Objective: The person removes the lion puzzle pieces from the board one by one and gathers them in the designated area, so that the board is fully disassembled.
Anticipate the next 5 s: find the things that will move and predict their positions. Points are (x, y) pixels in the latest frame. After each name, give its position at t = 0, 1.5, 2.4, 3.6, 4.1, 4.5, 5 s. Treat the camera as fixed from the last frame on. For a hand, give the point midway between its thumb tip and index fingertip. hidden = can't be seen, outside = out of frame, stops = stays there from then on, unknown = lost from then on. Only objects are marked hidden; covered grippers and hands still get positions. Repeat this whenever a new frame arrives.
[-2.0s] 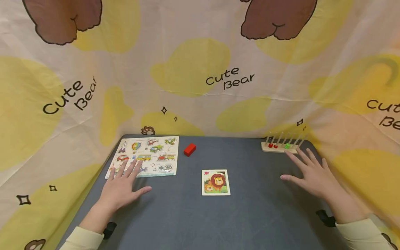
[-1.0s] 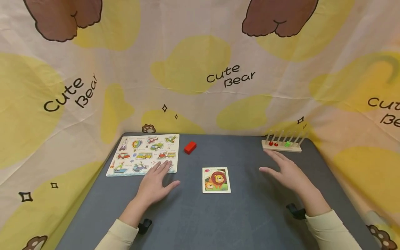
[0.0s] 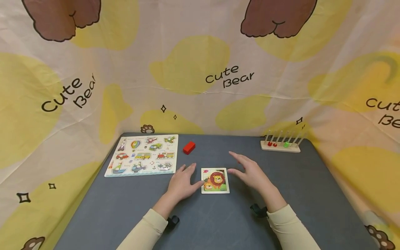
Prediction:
white jigsaw piece with pink mark: (206, 172) (207, 170) hidden (207, 171) (212, 165) (223, 162) (240, 161)
left hand: (197, 173) (204, 174) stops
right hand: (227, 162) (206, 174) (204, 174) (205, 172) (210, 164) (220, 161) (237, 159)

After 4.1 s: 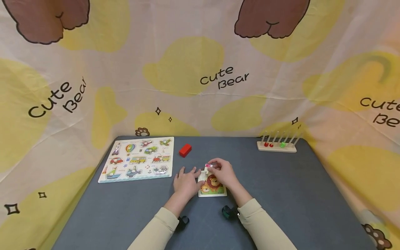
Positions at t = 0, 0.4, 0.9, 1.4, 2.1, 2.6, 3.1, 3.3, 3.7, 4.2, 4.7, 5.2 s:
white jigsaw piece with pink mark: (209, 167) (219, 164) (236, 163) (242, 162) stops
right hand: (206, 167) (217, 163) (234, 161) (240, 160) (242, 161) (242, 162) (242, 157) (239, 156) (233, 157) (223, 160) (212, 167) (205, 173)

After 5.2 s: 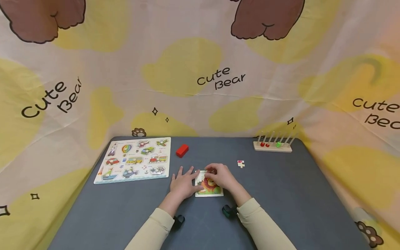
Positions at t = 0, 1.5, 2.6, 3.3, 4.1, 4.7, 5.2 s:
jigsaw piece with red mane: (208, 174) (209, 174) (215, 165) (225, 163) (242, 160) (252, 161) (253, 162)
right hand: (202, 173) (202, 175) (213, 165) (223, 163) (240, 160) (251, 160) (251, 161)

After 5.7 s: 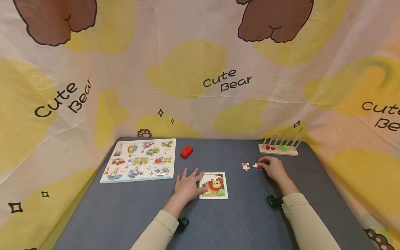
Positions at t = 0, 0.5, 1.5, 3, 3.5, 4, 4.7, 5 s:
jigsaw piece with dark corner: (220, 177) (220, 177) (220, 177) (220, 177) (221, 178) (221, 176) (222, 172) (228, 169)
right hand: (256, 163) (251, 159) (233, 164) (214, 179) (214, 181) (216, 180) (218, 172) (224, 169)

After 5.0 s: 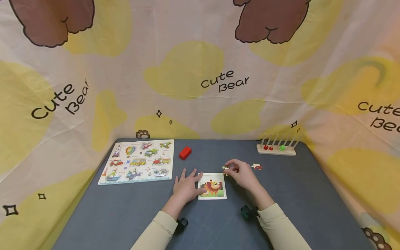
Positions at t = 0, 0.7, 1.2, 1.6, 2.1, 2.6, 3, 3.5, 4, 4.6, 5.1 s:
jigsaw piece with dark corner: (226, 169) (240, 167) (252, 163) (260, 161) (268, 165) (269, 166) stops
right hand: (222, 170) (237, 166) (250, 162) (258, 160) (266, 162) (267, 164) (267, 166) (267, 159) (261, 159) (248, 163) (236, 165)

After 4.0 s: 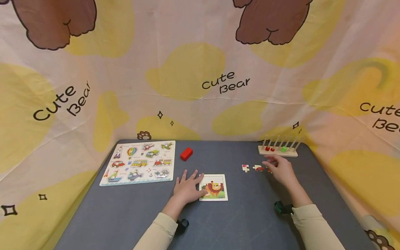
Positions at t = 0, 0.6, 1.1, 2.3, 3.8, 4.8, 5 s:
white and green jigsaw piece: (204, 187) (204, 187) (204, 187) (204, 187) (205, 185) (207, 178) (211, 175)
right hand: (262, 160) (250, 164) (237, 167) (216, 177) (201, 188) (204, 179) (209, 176)

